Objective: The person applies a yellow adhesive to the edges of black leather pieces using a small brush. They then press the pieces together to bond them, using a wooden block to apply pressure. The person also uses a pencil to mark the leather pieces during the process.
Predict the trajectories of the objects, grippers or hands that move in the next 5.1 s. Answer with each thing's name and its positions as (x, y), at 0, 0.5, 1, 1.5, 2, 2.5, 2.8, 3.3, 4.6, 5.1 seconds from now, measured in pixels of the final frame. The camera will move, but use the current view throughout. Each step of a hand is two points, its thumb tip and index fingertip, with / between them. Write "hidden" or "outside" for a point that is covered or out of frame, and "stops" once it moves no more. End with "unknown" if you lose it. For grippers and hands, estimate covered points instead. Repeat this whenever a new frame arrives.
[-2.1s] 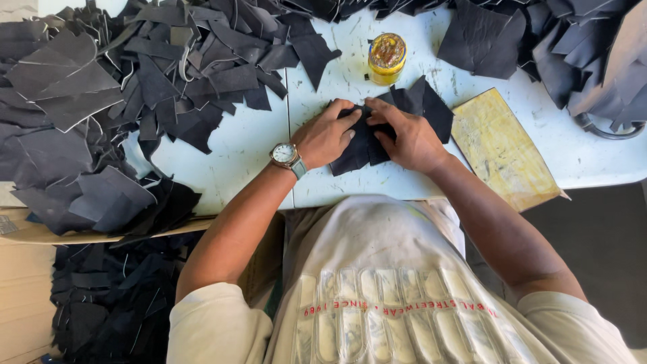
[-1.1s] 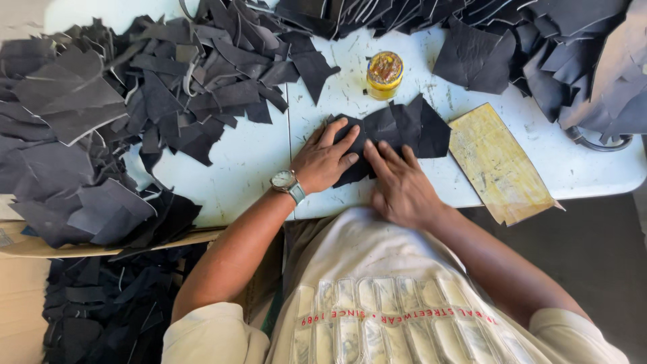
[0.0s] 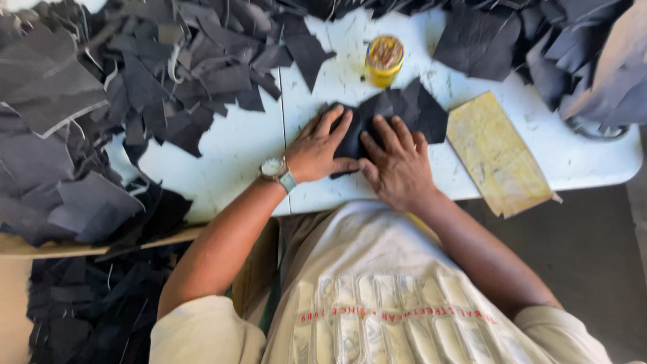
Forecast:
black leather patchwork piece: (388, 121) (391, 118) (395, 128) (403, 132) (391, 135) (388, 126) (401, 123) (449, 60) (494, 75) (514, 74)
yellow rectangular template board: (497, 154) (497, 154) (497, 154) (497, 154) (509, 161) (591, 178) stops
left hand: (357, 165)/(346, 113) (359, 167)/(348, 112) (362, 167)/(355, 113) (351, 119)/(346, 92) (349, 128)/(357, 104) (355, 137)/(368, 127) (351, 130)/(379, 107) (414, 121)/(418, 96) (409, 112)/(419, 94) (434, 104)/(428, 87)
right hand: (361, 163)/(366, 134) (346, 136)/(365, 98) (379, 200)/(380, 168) (417, 196)/(420, 166) (417, 174)/(423, 142) (419, 178)/(407, 165) (428, 151)/(416, 133) (449, 110)/(453, 69) (463, 103)/(478, 61) (452, 106)/(489, 65)

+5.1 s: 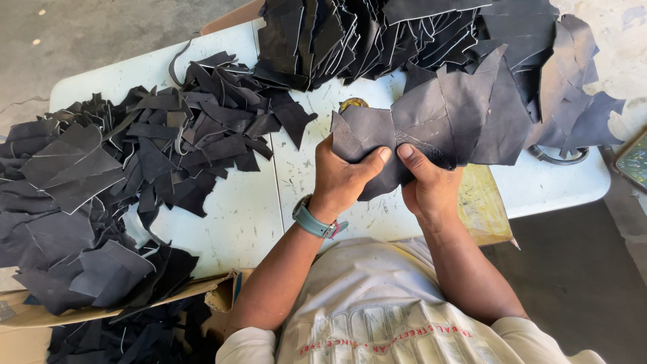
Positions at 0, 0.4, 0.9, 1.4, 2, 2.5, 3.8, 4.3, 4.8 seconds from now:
black leather patchwork piece: (430, 123) (429, 140) (408, 136) (361, 177) (352, 183) stops
yellow rectangular template board: (479, 200) (479, 200) (479, 200) (473, 154) (452, 111) (343, 172) (351, 174) (354, 178) (345, 181)
black pencil with orange end: hidden hidden hidden hidden (462, 160) (462, 160) (494, 163) (444, 186) (409, 185)
left hand: (385, 149)/(380, 136) (385, 144)/(379, 134) (366, 160)/(366, 148) (334, 187)/(310, 155) (317, 154)/(322, 149) (308, 174)/(309, 157) (314, 177)/(315, 161) (315, 182)/(316, 167) (312, 186)/(310, 167)
right hand: (402, 149)/(428, 114) (395, 148)/(410, 128) (391, 174)/(409, 142) (458, 188)/(472, 156) (479, 150)/(476, 140) (450, 174)/(457, 147) (473, 162)/(479, 160) (425, 189)/(423, 174) (404, 194)/(398, 180)

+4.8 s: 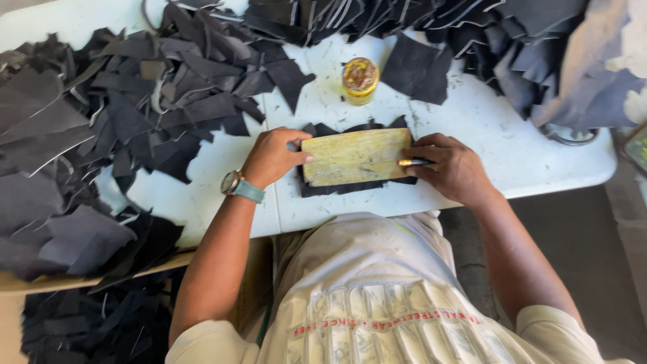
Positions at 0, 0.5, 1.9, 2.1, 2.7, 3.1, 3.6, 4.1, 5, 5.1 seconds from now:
yellow rectangular template board: (357, 158) (355, 159) (363, 155) (353, 152) (366, 150) (368, 150) (367, 150) (360, 158) stops
black pencil with orange end: (421, 162) (417, 162) (434, 153) (512, 123) (300, 148) (299, 151) (297, 155) (295, 129) (312, 114) (318, 108)
left hand: (311, 157)/(308, 136) (313, 166)/(309, 131) (355, 155)/(370, 148) (367, 158)/(380, 139) (377, 160)/(388, 138) (385, 163)/(390, 138) (382, 164)/(389, 137) (380, 165)/(381, 140) (382, 164)/(376, 163) (383, 160)/(378, 154)
right hand: (411, 170)/(405, 155) (409, 170)/(406, 152) (426, 160)/(428, 131) (473, 119)/(461, 107) (299, 173)/(303, 163) (298, 168)/(315, 155) (298, 177)/(315, 163) (296, 149)/(309, 139) (305, 136)/(311, 130) (311, 133)/(314, 125)

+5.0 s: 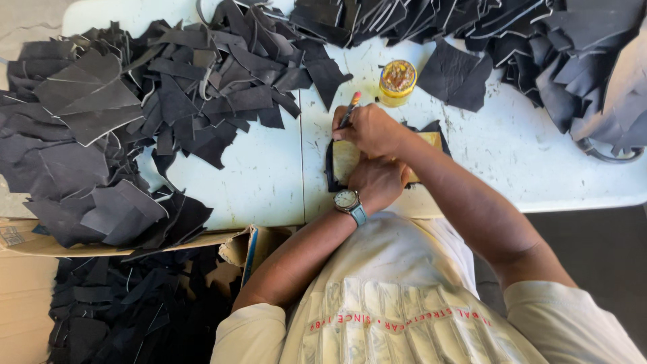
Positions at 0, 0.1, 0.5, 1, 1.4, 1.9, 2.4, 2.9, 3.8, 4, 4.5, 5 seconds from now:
black pencil with orange end: (346, 115) (351, 110) (357, 112) (376, 109) (396, 111) (413, 105) (445, 104) (456, 107) (474, 136) (464, 120) (453, 101) (467, 122)
left hand: (407, 171)/(401, 169) (408, 167)/(403, 160) (409, 167)/(403, 156) (412, 167)/(409, 152) (414, 169)/(413, 148) (415, 169)/(417, 147) (412, 170)/(423, 147) (424, 170)/(428, 143) (423, 172)/(426, 146) (424, 170)/(427, 143) (429, 171)/(432, 142) (430, 173)/(431, 148)
right hand: (335, 136)/(340, 131) (340, 134)/(343, 127) (340, 136)/(342, 130) (359, 131)/(360, 125) (375, 130)/(376, 126) (393, 125)/(397, 123) (422, 124)/(426, 121) (439, 123)/(444, 118) (450, 149)/(454, 145) (444, 130)/(450, 126) (428, 119)/(434, 117) (448, 135)/(455, 130)

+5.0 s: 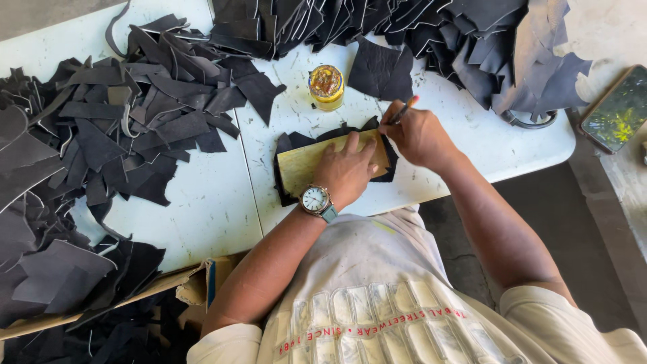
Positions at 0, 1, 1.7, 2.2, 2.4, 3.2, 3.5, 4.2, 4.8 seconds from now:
black pencil with orange end: (398, 113) (406, 159) (425, 154) (391, 168) (399, 163) (382, 169) (384, 171) (379, 176) (376, 167)
left hand: (375, 168)/(371, 143) (373, 167)/(370, 139) (371, 168)/(372, 143) (365, 169)/(373, 153) (366, 171)/(374, 148) (356, 181)/(368, 153) (352, 177)/(368, 152) (326, 184)/(361, 158) (318, 186)/(354, 157)
right hand: (383, 129)/(389, 122) (397, 169)/(397, 163) (401, 170)/(403, 168) (379, 181)/(381, 174) (385, 177)/(388, 171) (368, 185)/(370, 180) (368, 185)/(369, 179) (355, 190)/(359, 183) (356, 185)/(360, 179)

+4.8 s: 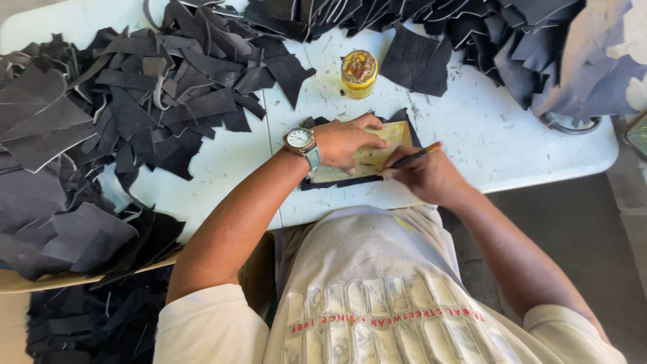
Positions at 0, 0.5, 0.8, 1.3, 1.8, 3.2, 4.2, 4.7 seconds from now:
black pencil with orange end: (410, 159) (374, 173) (343, 176) (345, 181) (364, 172) (312, 148) (314, 150) (303, 145)
left hand: (347, 172)/(388, 146) (345, 162)/(368, 148) (342, 161)/(367, 147) (331, 164)/(367, 150) (327, 171)/(364, 150) (393, 190)/(376, 177) stops
right hand: (387, 175)/(391, 169) (353, 190)/(349, 179) (330, 186)/(328, 178) (335, 190)/(331, 181) (351, 184)/(349, 178) (310, 175)/(320, 169) (312, 174)/(325, 167) (305, 167)/(311, 157)

